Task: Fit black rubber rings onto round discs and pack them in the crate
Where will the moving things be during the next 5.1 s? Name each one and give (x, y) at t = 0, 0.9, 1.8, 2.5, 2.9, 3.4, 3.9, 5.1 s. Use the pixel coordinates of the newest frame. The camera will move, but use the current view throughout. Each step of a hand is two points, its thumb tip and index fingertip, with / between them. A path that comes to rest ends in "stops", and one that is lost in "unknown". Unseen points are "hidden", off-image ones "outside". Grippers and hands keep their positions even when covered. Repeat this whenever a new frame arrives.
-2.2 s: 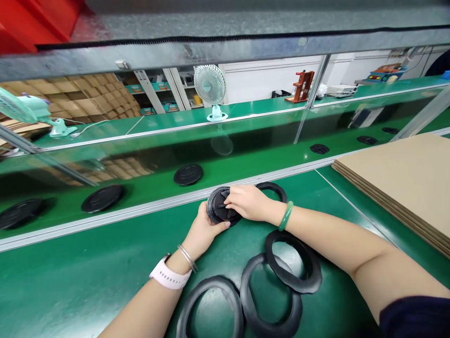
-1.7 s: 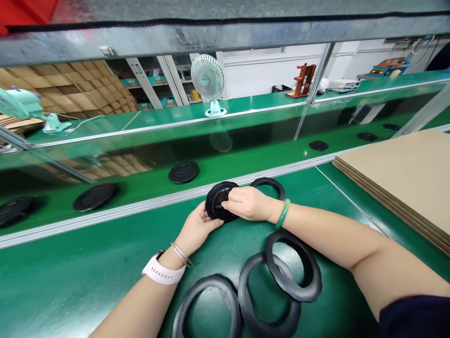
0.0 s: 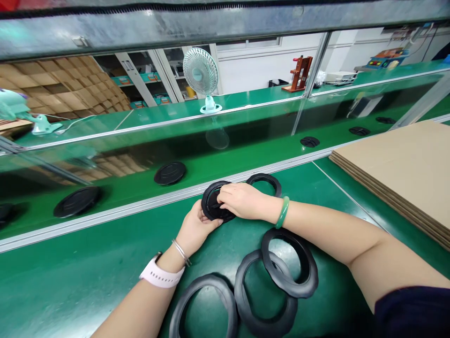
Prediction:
black rubber ring: (219, 201) (217, 198) (220, 208) (221, 216) (218, 219) (207, 180) (245, 150) (228, 158)
black round disc: (219, 201) (217, 198) (220, 208) (221, 216) (218, 219) (207, 180) (245, 150) (228, 158)
black rubber ring: (264, 187) (264, 187) (264, 187) (264, 187) (264, 187) (264, 187) (264, 187) (220, 197)
left hand: (224, 220)/(214, 201) (223, 216)/(210, 198) (221, 210)/(215, 200) (225, 217)/(216, 205) (222, 218)/(213, 204) (198, 199)/(204, 197) (206, 200)/(210, 199) (219, 208)/(221, 199)
right hand: (221, 206)/(221, 203) (224, 185)/(219, 176) (220, 208)/(218, 193) (225, 207)/(223, 193) (222, 207)/(221, 193) (225, 177)/(222, 168) (253, 155)/(250, 155) unknown

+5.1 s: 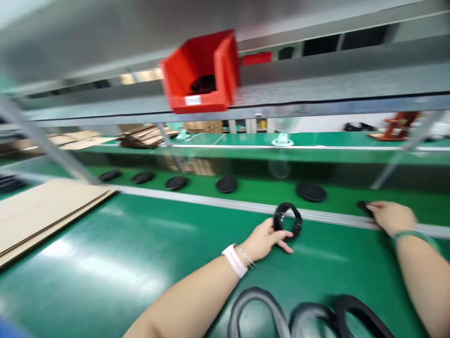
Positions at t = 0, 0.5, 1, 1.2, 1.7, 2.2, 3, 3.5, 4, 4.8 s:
black rubber ring: (288, 223) (285, 234) (277, 226) (280, 223) (285, 222) (285, 222) (287, 222) (287, 220) (291, 225) (275, 237)
black round disc: hidden hidden (284, 218) (285, 216) (298, 219) (296, 221) (293, 222) (295, 219) (295, 225) (272, 239)
left hand: (290, 232)/(287, 224) (283, 227)/(284, 229) (282, 245)/(277, 224) (280, 241)/(275, 222) (283, 239)/(276, 218) (283, 239)/(276, 218) (283, 240)/(275, 219) (283, 238)/(274, 218) (287, 244)/(277, 216) (289, 240)/(279, 223)

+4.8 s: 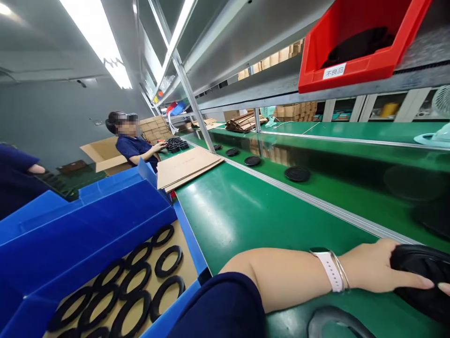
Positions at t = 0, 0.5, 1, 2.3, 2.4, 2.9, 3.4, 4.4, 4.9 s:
black rubber ring: hidden hidden hidden outside outside outside outside (423, 269) (428, 268)
left hand: outside/(417, 261) outside/(415, 238) (445, 311)/(446, 291) outside/(447, 273) outside (449, 285)/outside outside (441, 304)/(416, 261) (443, 306)/(422, 263)

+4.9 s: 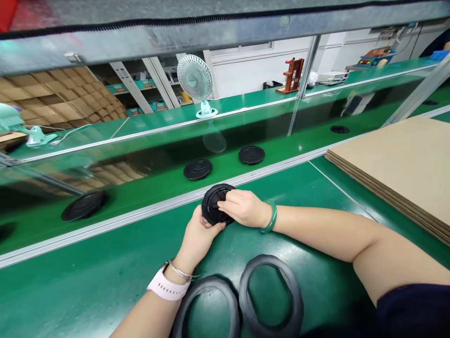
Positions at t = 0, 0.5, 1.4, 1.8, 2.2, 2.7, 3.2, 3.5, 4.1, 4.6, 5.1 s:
black rubber ring: (219, 205) (220, 205) (221, 206) (222, 210) (222, 212) (222, 212) (222, 212) (262, 146) (276, 148) stops
black round disc: (220, 204) (222, 204) (222, 205) (223, 210) (223, 211) (222, 212) (222, 211) (263, 146) (276, 148) stops
left hand: (226, 222)/(215, 205) (228, 223)/(216, 206) (229, 224)/(215, 208) (229, 225)/(212, 202) (221, 214)/(215, 202) (219, 213)/(214, 203) (219, 212)/(214, 203) (218, 209)/(209, 198) outside unknown
right hand: (222, 208)/(220, 207) (221, 207)/(221, 205) (222, 208)/(218, 202) (224, 197)/(226, 194) (223, 199)/(230, 197) (225, 220)/(219, 200) (220, 217)/(220, 201) (262, 154)/(262, 145) (257, 166)/(261, 151) (269, 189)/(270, 176) (273, 187)/(270, 179)

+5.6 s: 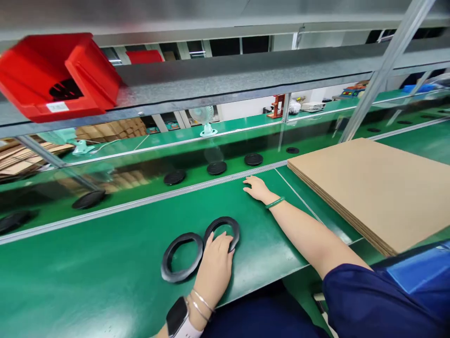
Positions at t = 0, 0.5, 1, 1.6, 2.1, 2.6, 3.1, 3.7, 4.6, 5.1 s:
black rubber ring: (221, 236) (234, 219) (231, 215) (218, 219) stops
black round disc: (292, 150) (292, 150) (274, 165) (239, 193) (235, 190) (222, 217) stops
left hand: (233, 250)/(236, 238) (227, 216)/(229, 220) (224, 217)/(226, 216) (222, 226)/(213, 219) (224, 235)/(213, 226) (226, 234)/(215, 221) stops
right hand: (244, 189)/(243, 182) (275, 151)/(276, 148) unknown

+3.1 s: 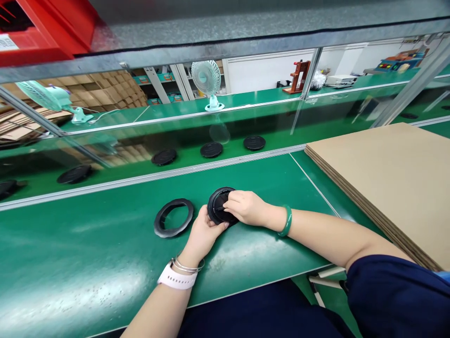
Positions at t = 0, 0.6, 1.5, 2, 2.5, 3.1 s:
right hand: (226, 209)/(227, 209) (226, 209)/(227, 210) (225, 210)/(226, 209) (227, 210)/(227, 210) (227, 210)/(222, 206) (228, 195)/(226, 188)

